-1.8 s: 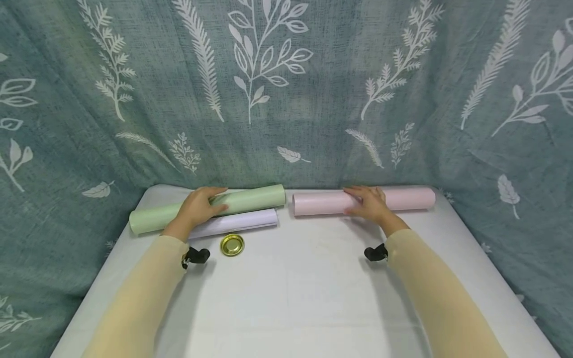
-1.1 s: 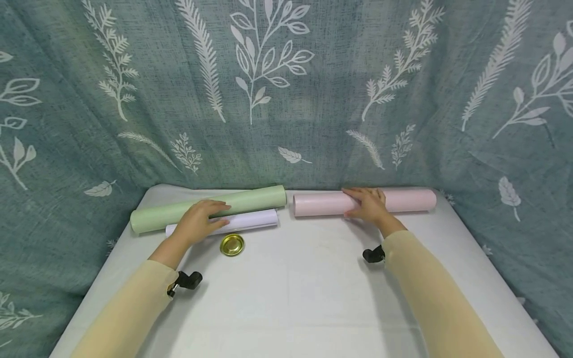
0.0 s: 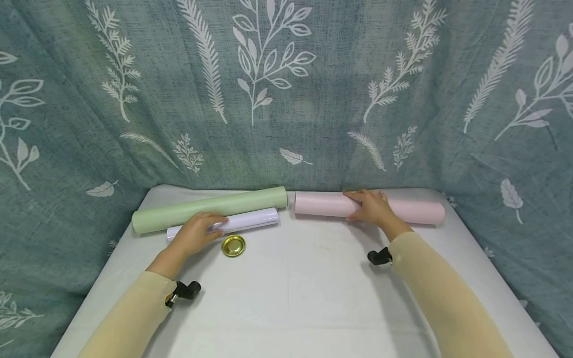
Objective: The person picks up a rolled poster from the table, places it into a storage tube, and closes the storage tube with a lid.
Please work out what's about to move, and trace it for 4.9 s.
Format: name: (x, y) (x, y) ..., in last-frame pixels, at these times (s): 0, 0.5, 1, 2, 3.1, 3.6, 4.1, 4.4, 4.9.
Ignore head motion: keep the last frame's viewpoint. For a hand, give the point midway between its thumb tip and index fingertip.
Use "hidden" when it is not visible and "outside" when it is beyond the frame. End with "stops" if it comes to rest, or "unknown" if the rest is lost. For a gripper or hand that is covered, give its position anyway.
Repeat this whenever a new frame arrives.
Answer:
rolled white poster: (225, 225) (224, 227) (222, 228) (218, 231) (226, 230) (231, 231) (233, 232) (234, 234) (238, 233)
pink storage tube: (369, 208) (373, 212) (372, 216) (375, 224) (374, 231) (374, 233) (373, 234) (371, 235) (368, 236)
left hand: (234, 225) (233, 226) (232, 227) (227, 229) (233, 231) (237, 233) (242, 233) (244, 234) (247, 233)
right hand: (350, 204) (351, 205) (351, 211) (353, 221) (353, 227) (353, 228) (353, 230) (351, 231) (348, 233)

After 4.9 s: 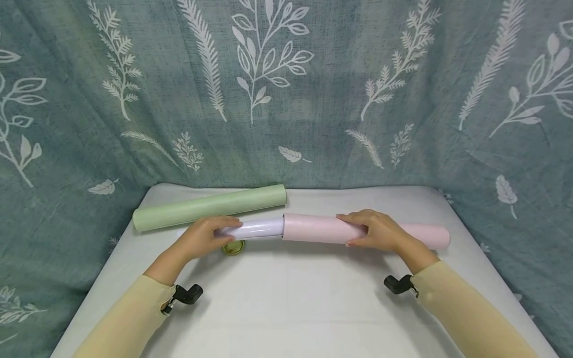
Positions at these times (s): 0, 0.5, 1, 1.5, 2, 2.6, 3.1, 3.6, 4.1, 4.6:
rolled white poster: (238, 230) (244, 231) (249, 230) (254, 230) (260, 232) stops
pink storage tube: (366, 232) (363, 234) (361, 233) (358, 233) (355, 234) (355, 234) (358, 234) (361, 235) stops
left hand: (246, 230) (251, 231) (257, 229) (261, 230) (266, 231) (269, 230) (256, 225) (239, 222) stops
right hand: (347, 229) (344, 231) (341, 230) (340, 230) stops

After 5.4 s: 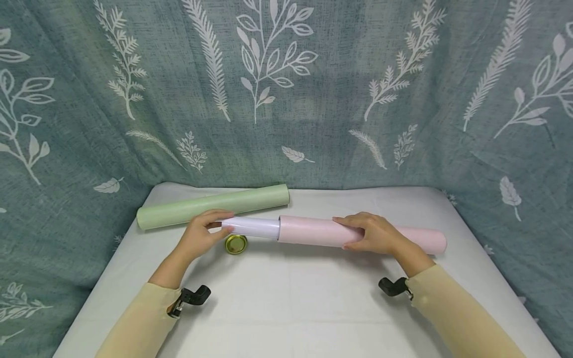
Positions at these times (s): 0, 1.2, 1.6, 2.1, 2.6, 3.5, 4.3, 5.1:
left hand: (243, 220) (261, 225) (262, 226) (264, 227) (264, 225) (261, 221) (268, 227) (276, 230)

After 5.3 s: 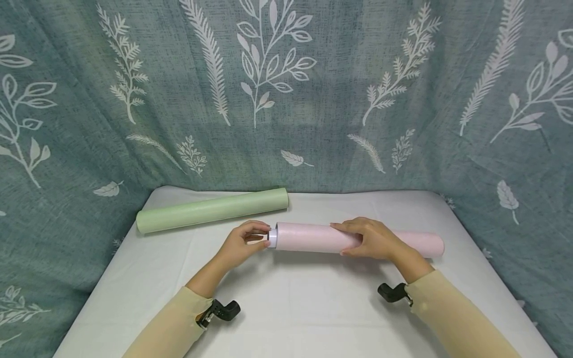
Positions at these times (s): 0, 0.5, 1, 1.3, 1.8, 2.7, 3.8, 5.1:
left hand: (278, 234) (282, 234) (284, 234) (283, 234) (272, 235) (246, 231) (248, 241) (249, 238)

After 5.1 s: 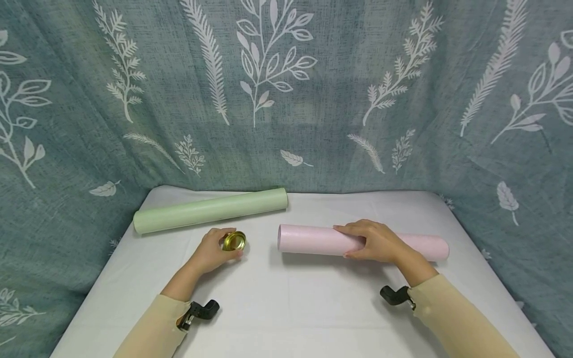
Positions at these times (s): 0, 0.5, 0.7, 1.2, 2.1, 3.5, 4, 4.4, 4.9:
round gold lid: (235, 242) (239, 237) (241, 237) (248, 235) (262, 234) (269, 238) stops
left hand: (248, 238) (251, 234) (253, 233) (258, 231) (271, 231) (279, 235) stops

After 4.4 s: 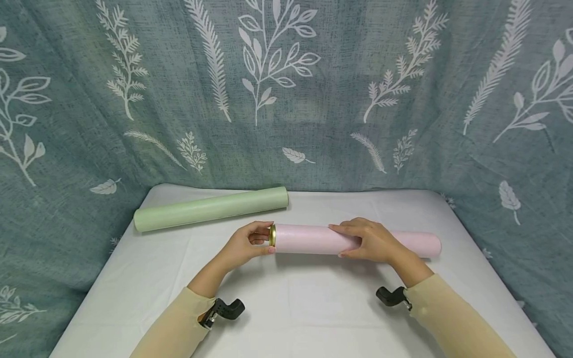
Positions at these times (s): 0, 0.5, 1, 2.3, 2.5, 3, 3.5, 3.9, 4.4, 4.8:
pink storage tube: (357, 242) (359, 242) (360, 241) (360, 243) (360, 243) (362, 244) (362, 243) (363, 241) (369, 233) (373, 225)
round gold lid: (272, 235) (274, 234) (275, 235) (275, 238) (275, 238) (277, 237) (277, 239) (278, 238) (285, 229) (291, 219)
left hand: (282, 234) (283, 233) (285, 233) (285, 236) (285, 236) (286, 236) (287, 236) (285, 236) (274, 235) (262, 233)
right hand: (340, 240) (340, 240) (341, 241) (340, 242) (340, 242) (343, 242) (342, 241) (343, 240) (348, 231) (352, 222)

